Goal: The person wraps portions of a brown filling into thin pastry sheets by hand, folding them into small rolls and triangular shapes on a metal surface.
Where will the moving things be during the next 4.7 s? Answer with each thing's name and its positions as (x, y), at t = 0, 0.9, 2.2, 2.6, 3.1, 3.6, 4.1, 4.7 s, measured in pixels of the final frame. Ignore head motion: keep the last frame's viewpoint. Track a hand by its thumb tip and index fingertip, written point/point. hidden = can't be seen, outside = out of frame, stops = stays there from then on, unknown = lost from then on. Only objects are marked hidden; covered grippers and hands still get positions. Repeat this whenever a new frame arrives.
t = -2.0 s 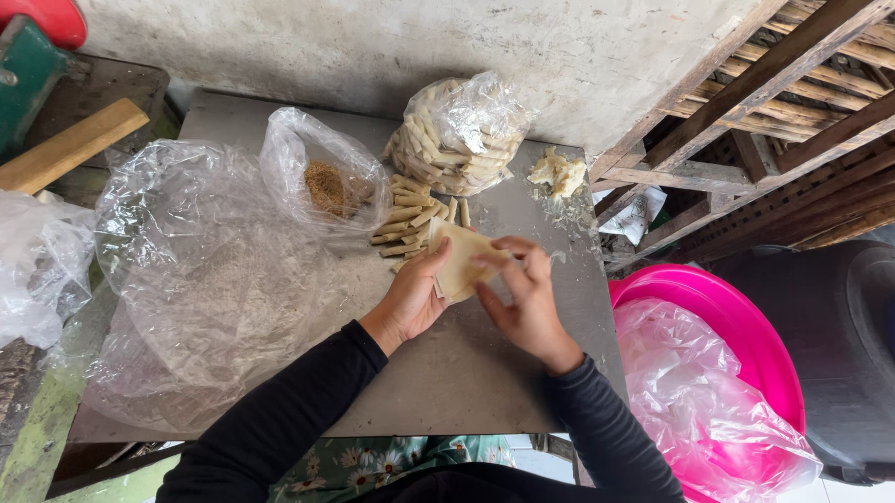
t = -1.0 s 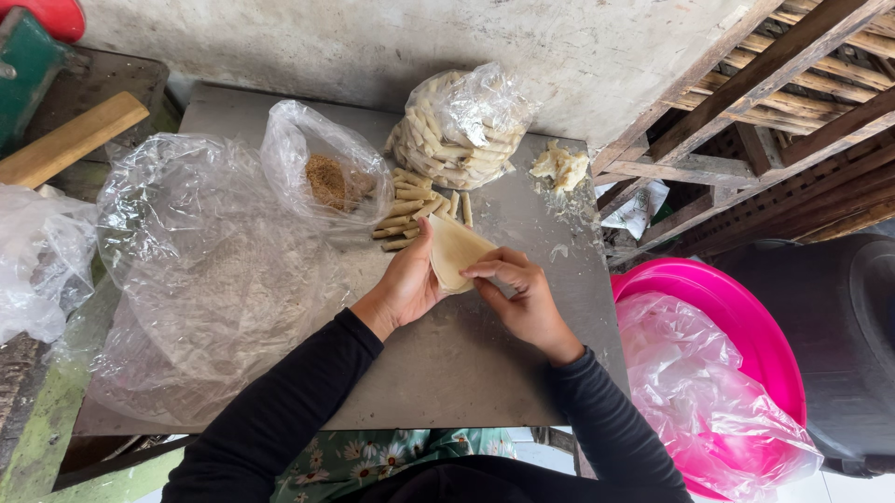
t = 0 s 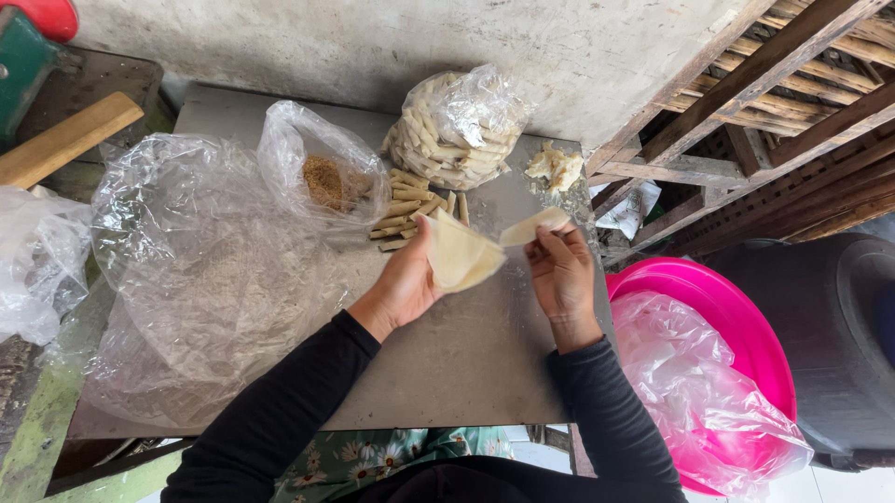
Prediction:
stack of triangular pastry sheets: (460, 253) (436, 232) (444, 238) (444, 239) (456, 252) (460, 260) (458, 256) (448, 238)
thin triangular pastry sheet: (533, 226) (495, 252) (498, 250) (499, 250) (503, 240) (503, 240) (503, 240) hidden
thin triangular pastry sheet: hidden hidden hidden hidden hidden (474, 245) (485, 249) (510, 258)
left hand: (419, 214)/(471, 227) (389, 197)/(439, 197) (415, 208)/(446, 206) (417, 210)/(445, 207) (417, 214)/(463, 222) (468, 276)/(475, 244) (465, 271)/(473, 242) (444, 248)/(449, 221)
right hand: (546, 226)/(549, 219) (492, 278)/(493, 250) (503, 278)/(488, 268) (501, 278)/(490, 272) (469, 295)/(482, 259) (486, 268)/(487, 261) (499, 259)/(500, 247) (502, 297)/(493, 282)

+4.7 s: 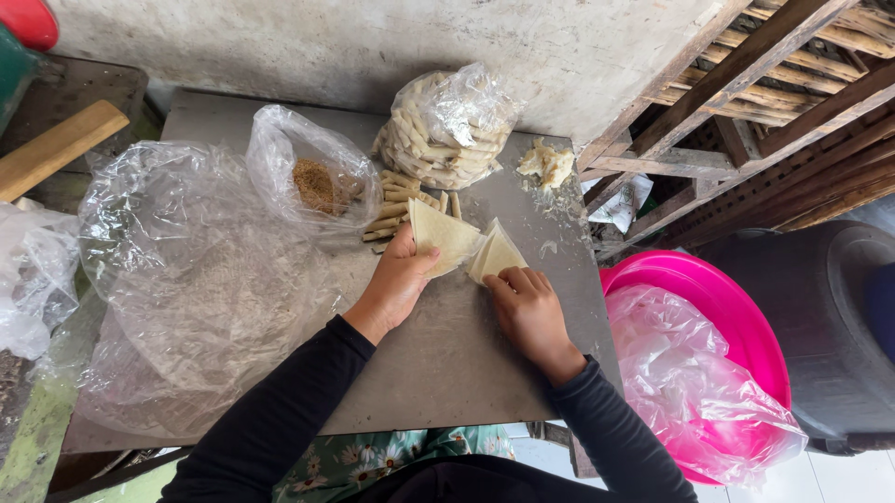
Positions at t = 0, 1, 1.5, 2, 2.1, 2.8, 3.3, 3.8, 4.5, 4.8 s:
stack of triangular pastry sheets: (441, 238) (448, 243) (449, 243) (455, 252) (457, 255) (458, 269) (444, 244) (446, 247) (469, 268) (470, 268)
thin triangular pastry sheet: hidden hidden hidden hidden hidden (472, 264) (513, 254) (498, 264) (504, 258) (504, 258)
left hand: (437, 247)/(441, 220) (443, 253)/(450, 224) (444, 255)/(450, 224) (425, 223)/(459, 224) (425, 224)/(465, 232) (475, 278)/(474, 251) (440, 248)/(440, 220) (444, 250)/(445, 220) (438, 241)/(484, 251) (465, 263)/(480, 249)
right hand: (496, 295)/(487, 280) (492, 292)/(482, 278) (498, 290)/(483, 274) (485, 290)/(499, 264) (482, 292)/(497, 267) (483, 295)/(486, 274) (519, 278)/(515, 266) (503, 292)/(496, 280) (471, 311)/(468, 291) (482, 303)/(486, 291)

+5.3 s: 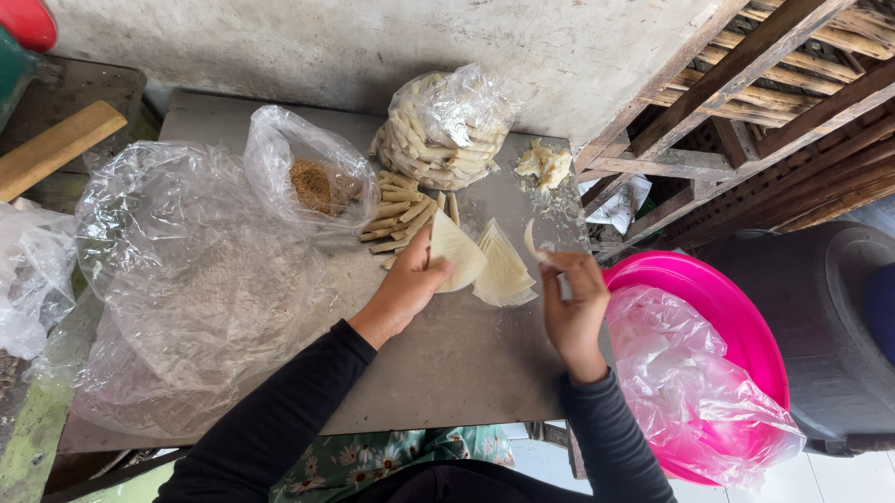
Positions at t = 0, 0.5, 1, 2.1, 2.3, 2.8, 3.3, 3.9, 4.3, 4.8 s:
stack of triangular pastry sheets: (454, 253) (448, 248) (456, 255) (482, 268) (484, 267) (477, 271) (446, 240) (450, 242) stops
thin triangular pastry sheet: (534, 243) (497, 268) (499, 271) hidden hidden hidden hidden hidden hidden hidden
thin triangular pastry sheet: hidden hidden hidden hidden hidden (487, 265) (493, 281) stops
left hand: (450, 265)/(446, 222) (444, 257)/(443, 218) (448, 242)/(454, 218) (482, 287)/(480, 248) (478, 282)/(479, 248) (482, 288)/(476, 242) (444, 248)/(437, 212) (448, 250)/(442, 214) stops
right hand: (546, 268)/(545, 260) (502, 300)/(492, 284) (497, 304)/(492, 291) (497, 300)/(496, 290) (486, 316)/(487, 293) (488, 310)/(495, 288) (506, 303)/(502, 291) (497, 312)/(492, 299) (487, 330)/(486, 303) (505, 316)/(495, 299)

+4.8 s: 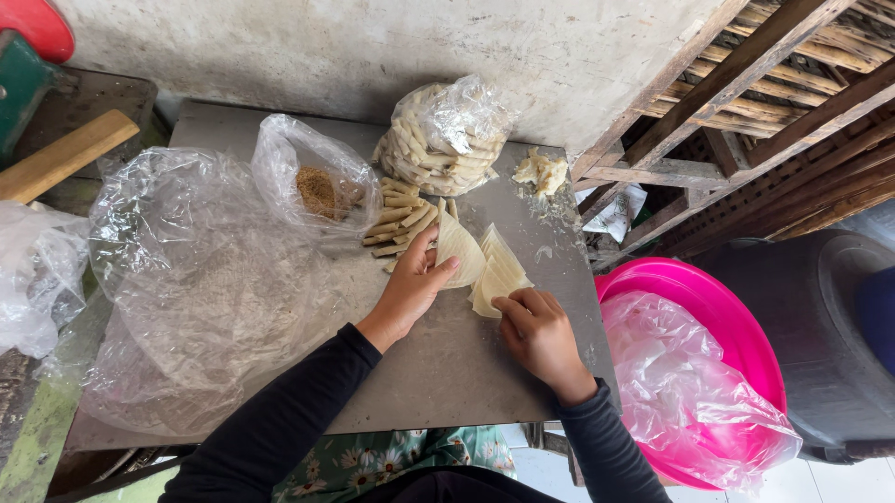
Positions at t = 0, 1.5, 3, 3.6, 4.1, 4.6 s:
stack of triangular pastry sheets: (457, 251) (460, 255) (478, 283) (448, 273) (453, 269) (508, 305)
thin triangular pastry sheet: hidden hidden (488, 284) (494, 308) (498, 313) hidden
left hand: (455, 258)/(447, 226) (456, 260)/(449, 231) (467, 309)/(483, 260) (449, 263)/(443, 230) (445, 262)/(442, 229) (496, 331)/(503, 278)
right hand: (506, 320)/(496, 303) (493, 333)/(487, 310) (481, 327)/(485, 310) (510, 333)/(497, 315) (496, 347)/(487, 327) (518, 320)/(501, 297)

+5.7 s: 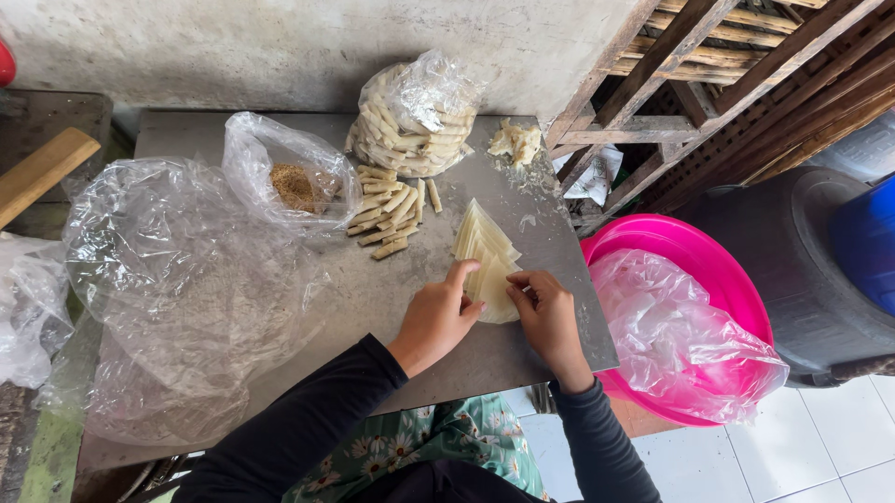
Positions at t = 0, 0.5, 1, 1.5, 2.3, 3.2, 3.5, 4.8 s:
left hand: (482, 305)/(474, 266) (491, 293)/(471, 250) (489, 297)/(466, 242) (487, 292)/(458, 237) stops
right hand: (510, 289)/(512, 277) (537, 269)/(529, 255) (531, 174)/(513, 160) (549, 246)/(518, 235) (530, 279)/(495, 255) (520, 249)/(475, 255) (519, 235)/(470, 237) (547, 216)/(503, 204)

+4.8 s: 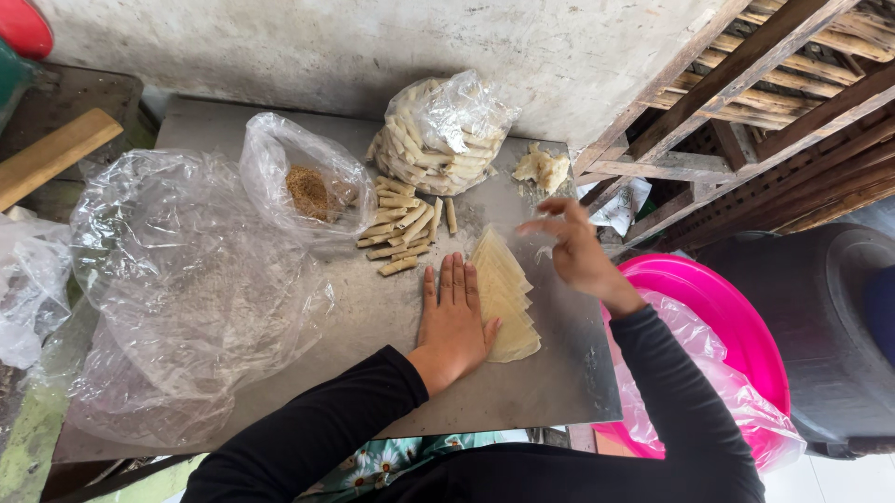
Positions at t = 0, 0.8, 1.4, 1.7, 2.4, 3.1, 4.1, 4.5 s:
left hand: (496, 318)/(466, 265) (498, 320)/(468, 266) (497, 319)/(467, 265) (497, 320)/(468, 265) (497, 321)/(467, 266) (498, 321)/(468, 267) (497, 353)/(486, 312) (493, 349)/(485, 322)
right hand: (566, 251)/(521, 233) (529, 262)/(487, 250) (549, 193)/(521, 167) (548, 198)/(520, 185) (535, 266)/(498, 248) (532, 246)/(496, 224) (339, 220)/(322, 194) (353, 204)/(347, 182)

